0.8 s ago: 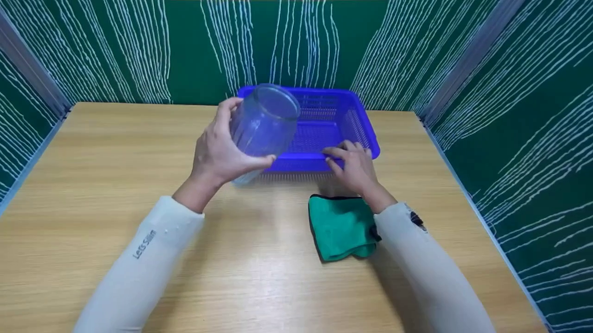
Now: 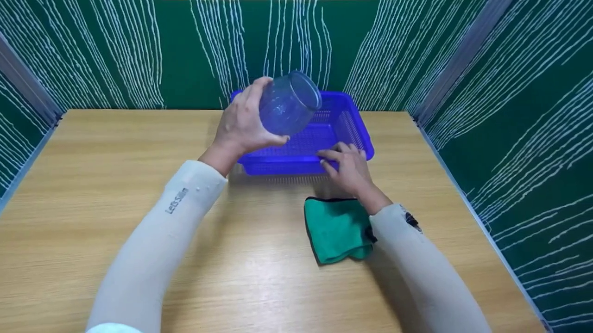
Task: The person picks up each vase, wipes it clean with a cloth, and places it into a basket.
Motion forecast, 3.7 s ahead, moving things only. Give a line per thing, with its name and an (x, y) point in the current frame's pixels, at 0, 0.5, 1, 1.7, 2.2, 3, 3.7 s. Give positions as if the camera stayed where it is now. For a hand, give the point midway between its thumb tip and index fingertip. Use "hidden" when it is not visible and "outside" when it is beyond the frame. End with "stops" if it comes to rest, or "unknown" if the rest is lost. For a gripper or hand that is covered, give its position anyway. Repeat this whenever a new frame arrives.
clear glass vase: (284, 108) (289, 112) (291, 115) (292, 122) (296, 125) (309, 134) (307, 139)
left hand: (294, 106) (298, 111) (300, 113) (301, 122) (304, 123) (318, 130) (316, 136)

